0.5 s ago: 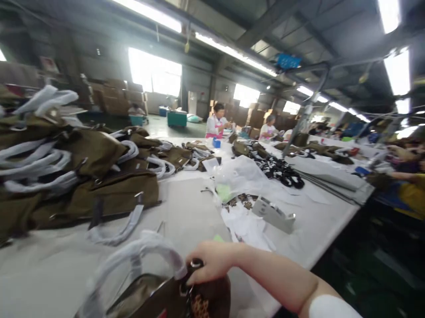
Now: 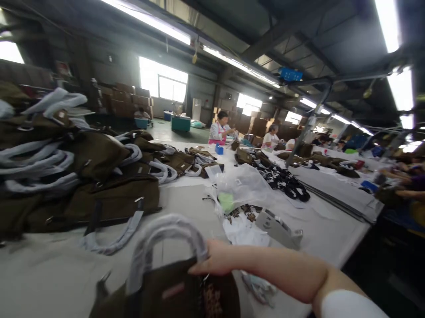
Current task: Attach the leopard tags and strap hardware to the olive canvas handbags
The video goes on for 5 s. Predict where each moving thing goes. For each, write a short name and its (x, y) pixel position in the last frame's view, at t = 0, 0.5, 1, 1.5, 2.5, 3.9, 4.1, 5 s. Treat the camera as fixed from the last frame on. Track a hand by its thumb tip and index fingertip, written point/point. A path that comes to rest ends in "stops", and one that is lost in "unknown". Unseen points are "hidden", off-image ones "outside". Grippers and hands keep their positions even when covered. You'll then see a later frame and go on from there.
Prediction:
olive canvas handbag with wrapped handles: (169, 292) (247, 151) stops
olive canvas handbag with wrapped handles: (114, 201) (114, 201) (123, 197) outside outside outside outside outside
right hand: (193, 273)/(198, 265) (240, 175)/(240, 182) (244, 266)/(242, 271) (203, 260)/(213, 213) (234, 285)/(236, 288) outside outside outside

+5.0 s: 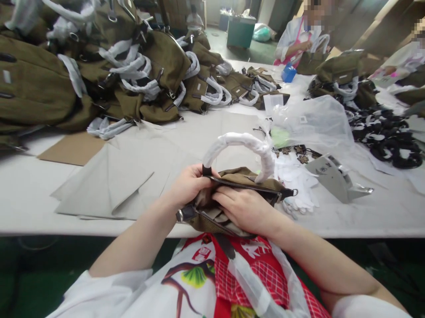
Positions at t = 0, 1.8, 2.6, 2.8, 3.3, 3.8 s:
olive canvas handbag with wrapped handles: (231, 201) hidden (218, 194) (219, 195) (218, 194) (224, 193)
small green sticker: hidden (279, 161) (210, 190) hidden hidden hidden
right hand: (222, 205)/(214, 200) (283, 165)/(280, 167) (217, 188)/(219, 189) (215, 188)/(215, 189) (218, 185)/(216, 182) (223, 181)/(223, 185)

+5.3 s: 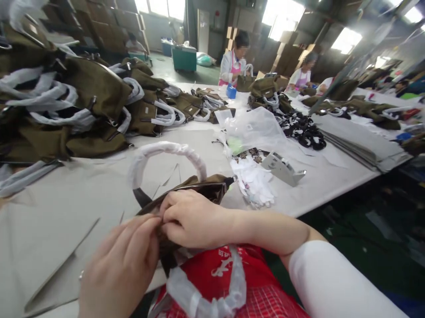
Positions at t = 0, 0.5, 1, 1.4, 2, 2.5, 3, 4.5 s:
olive canvas handbag with wrapped handles: (189, 208) (188, 240) (191, 241) (193, 234) (195, 237) (194, 243) (195, 238) (195, 236)
thin white plastic tie: hidden hidden hidden hidden (217, 168) (207, 173) (210, 171) hidden
right hand: (164, 227)/(166, 229) (163, 217)/(147, 208) (185, 206)/(182, 202) (230, 171)/(228, 168) (214, 181)/(208, 175) (202, 192)/(198, 190) (204, 188)/(202, 188) (217, 180)/(215, 177)

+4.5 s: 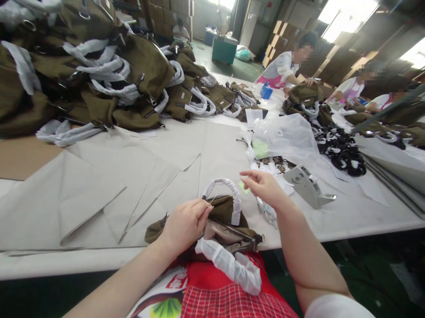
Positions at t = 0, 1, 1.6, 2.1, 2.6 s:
olive canvas handbag with wrapped handles: (209, 230) (208, 229) (200, 234) stops
thin white plastic tie: hidden hidden (205, 211) (204, 223) (204, 225)
left hand: (210, 209)/(210, 213) (210, 211)/(211, 212) (201, 208)/(204, 220) stops
right hand: (241, 180)/(238, 176) (219, 171)/(214, 170) (213, 221)/(224, 235) (214, 230)/(226, 242) (213, 229)/(224, 238)

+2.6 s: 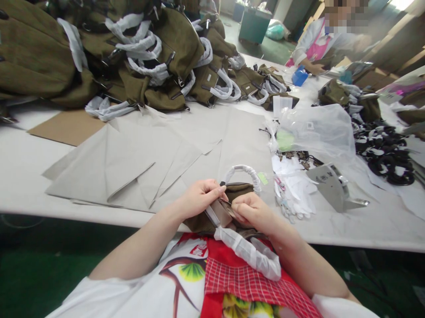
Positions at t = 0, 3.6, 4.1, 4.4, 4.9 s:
olive canvas handbag with wrapped handles: (223, 212) hidden hidden hidden (240, 197)
bunch of coiled black straps: hidden (347, 129) (418, 115) outside (250, 125)
right hand: (235, 209)/(245, 219) (333, 136)/(338, 137) (403, 124)/(418, 124) outside (260, 127)/(259, 114)

